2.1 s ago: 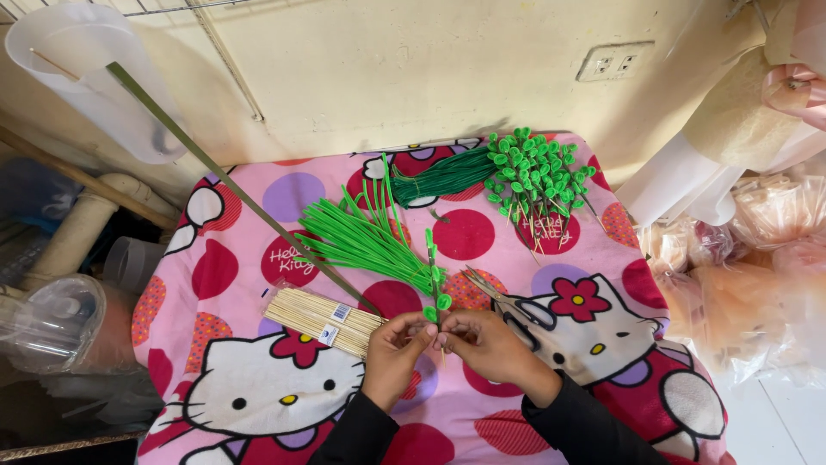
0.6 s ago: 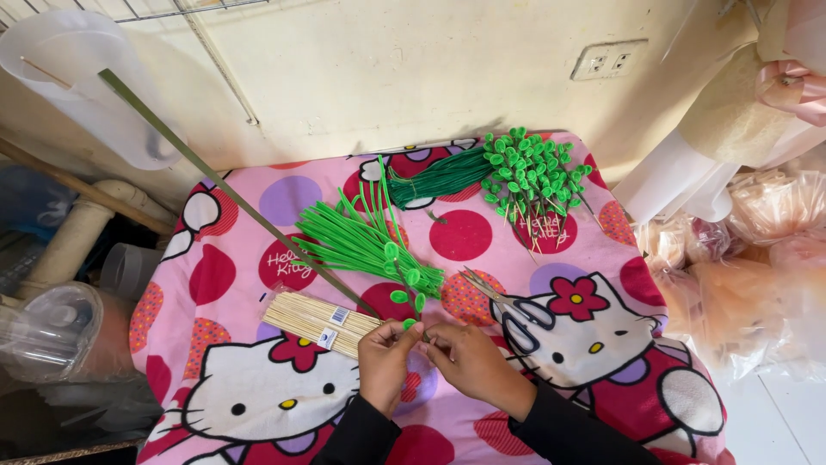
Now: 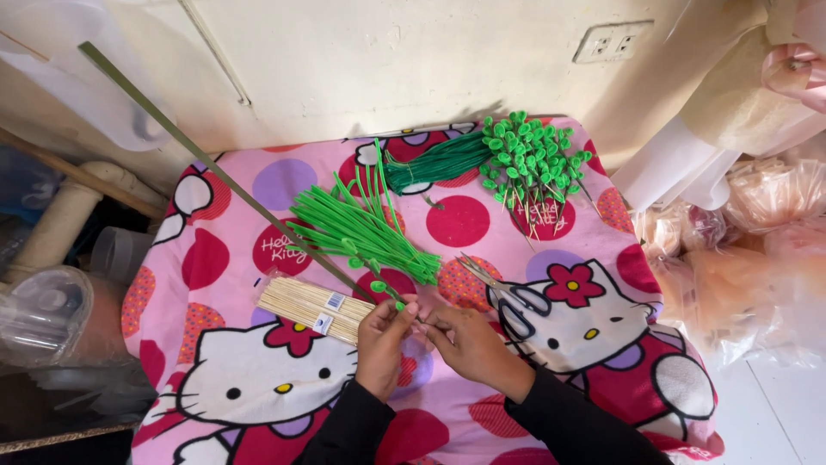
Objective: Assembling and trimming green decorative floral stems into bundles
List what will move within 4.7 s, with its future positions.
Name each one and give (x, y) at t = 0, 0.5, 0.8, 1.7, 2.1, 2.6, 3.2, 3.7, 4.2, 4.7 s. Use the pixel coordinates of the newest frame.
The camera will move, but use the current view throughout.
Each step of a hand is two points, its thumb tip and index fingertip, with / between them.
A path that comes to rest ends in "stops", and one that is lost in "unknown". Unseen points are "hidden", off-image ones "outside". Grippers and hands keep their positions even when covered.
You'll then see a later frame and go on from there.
green leafy sprig on a skewer: (383, 284) (381, 286) (383, 288) (525, 179) hidden hidden hidden hidden hidden hidden
small bunch of bright green pipe cleaners: (379, 198) (379, 198) (379, 198) (379, 198) (379, 198) (379, 198) (379, 198) (378, 201) (440, 158) (415, 200)
left hand: (413, 307)/(414, 298) (411, 311)/(411, 308) (415, 310)/(414, 309) (429, 314)/(425, 300) (417, 320)/(419, 311) (380, 321)/(374, 312) (382, 331)/(371, 320) (387, 332)/(377, 320) (388, 332)/(379, 323) (423, 336)/(417, 292)
right hand: (421, 328)/(428, 343) (411, 341)/(410, 351) (410, 338)/(411, 354) (529, 224)/(535, 214) (439, 315)/(428, 285) (441, 294)/(437, 274) (434, 306)/(430, 283) (400, 236)/(400, 235) (450, 192)/(441, 198) (427, 228)/(420, 234)

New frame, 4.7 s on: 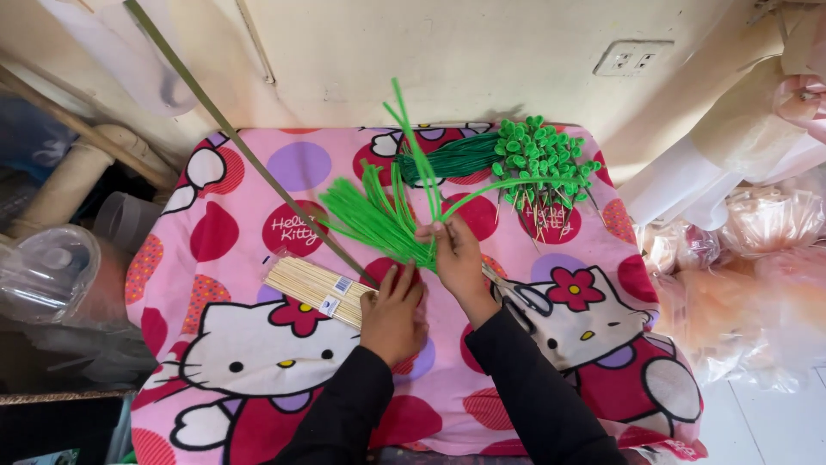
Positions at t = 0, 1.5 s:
small bunch of bright green pipe cleaners: (432, 194) (413, 271)
left hand: (426, 329)/(423, 286) (429, 298)/(440, 289)
right hand: (440, 223)/(432, 228) (430, 330)/(439, 350)

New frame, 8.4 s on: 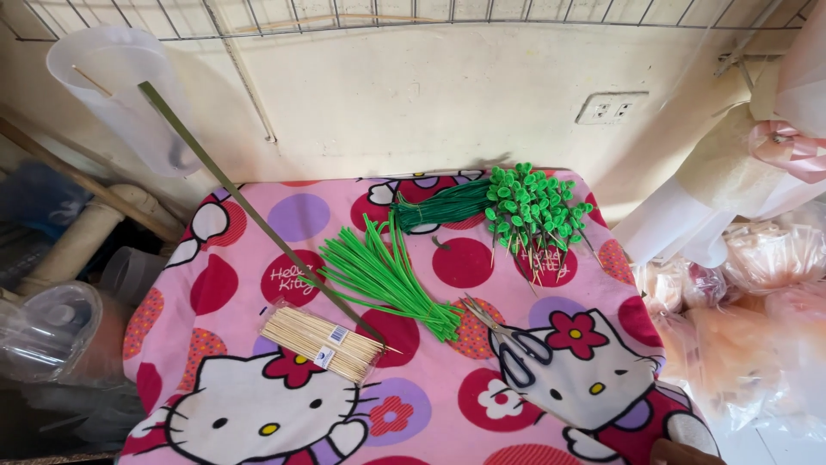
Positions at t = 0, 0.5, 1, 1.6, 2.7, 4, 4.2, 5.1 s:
small bunch of bright green pipe cleaners: hidden hidden (289, 434) (424, 380) (429, 366) (429, 363) (429, 364) (429, 371)

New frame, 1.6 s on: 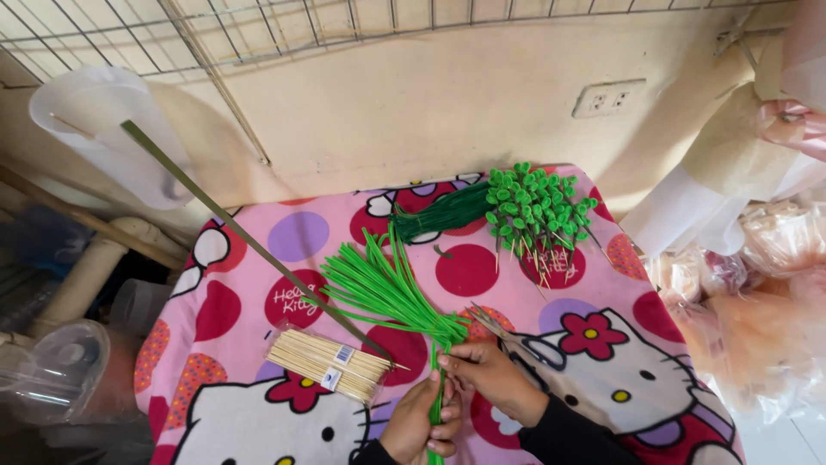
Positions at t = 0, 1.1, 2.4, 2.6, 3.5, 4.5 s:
small bunch of bright green pipe cleaners: (438, 398) (443, 382) (442, 379) (442, 380) (443, 388) (439, 391)
right hand: (438, 359)/(447, 377) (451, 344)/(445, 340) (440, 353)/(452, 375) (440, 354)/(449, 374) (438, 356)/(456, 378) (441, 356)/(433, 340)

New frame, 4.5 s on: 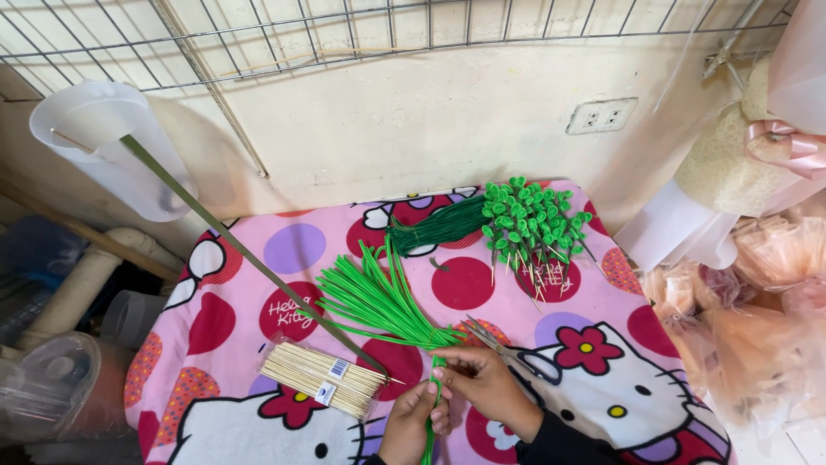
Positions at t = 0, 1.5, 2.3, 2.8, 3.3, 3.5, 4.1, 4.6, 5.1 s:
small bunch of bright green pipe cleaners: (432, 407) (429, 413) (429, 414) (430, 414) (430, 414) (430, 414) (427, 416) (429, 418) (434, 423)
left hand: (433, 383)/(448, 397) (430, 381)/(448, 393) (432, 382)/(450, 395) (433, 383)/(450, 396) (433, 383)/(450, 397) (434, 383)/(447, 398) (436, 383)/(443, 401) (440, 383)/(439, 415) (443, 382)/(450, 413)
right hand: (435, 371)/(427, 355) (437, 368)/(426, 355) (436, 369)/(423, 355) (436, 370)/(422, 358) (435, 371)/(420, 358) (434, 372)/(420, 357) (431, 373)/(436, 385) (429, 379)/(423, 382) (430, 374)/(434, 397)

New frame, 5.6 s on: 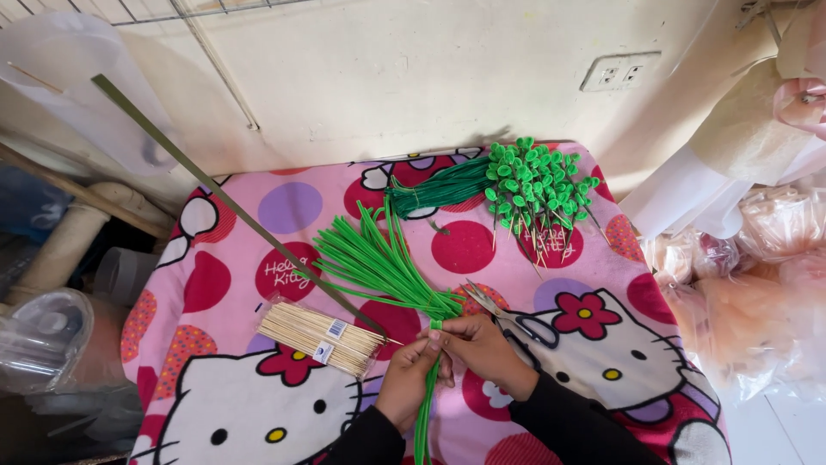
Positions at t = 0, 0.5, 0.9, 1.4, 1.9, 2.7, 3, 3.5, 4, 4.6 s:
small bunch of bright green pipe cleaners: (427, 391) (427, 391) (429, 393) (429, 393) (435, 385) (499, 342) (489, 343) (460, 383) (496, 365) (498, 370)
left hand: (437, 335)/(446, 368) (438, 337)/(451, 365) (442, 340)/(456, 370) (442, 341)/(453, 373) (446, 350)/(460, 367) (478, 402)/(498, 410) (480, 418)/(495, 398) (481, 395)/(487, 355) (502, 446)/(518, 431) (495, 417)/(506, 403)
right hand: (429, 336)/(425, 350) (432, 333)/(427, 354) (433, 334)/(419, 343) (434, 332)/(418, 338) (447, 315)/(434, 323) (543, 256)/(530, 260) (514, 273)/(499, 280) (458, 335)/(446, 340) (488, 288)/(476, 295) (491, 294)/(478, 300)

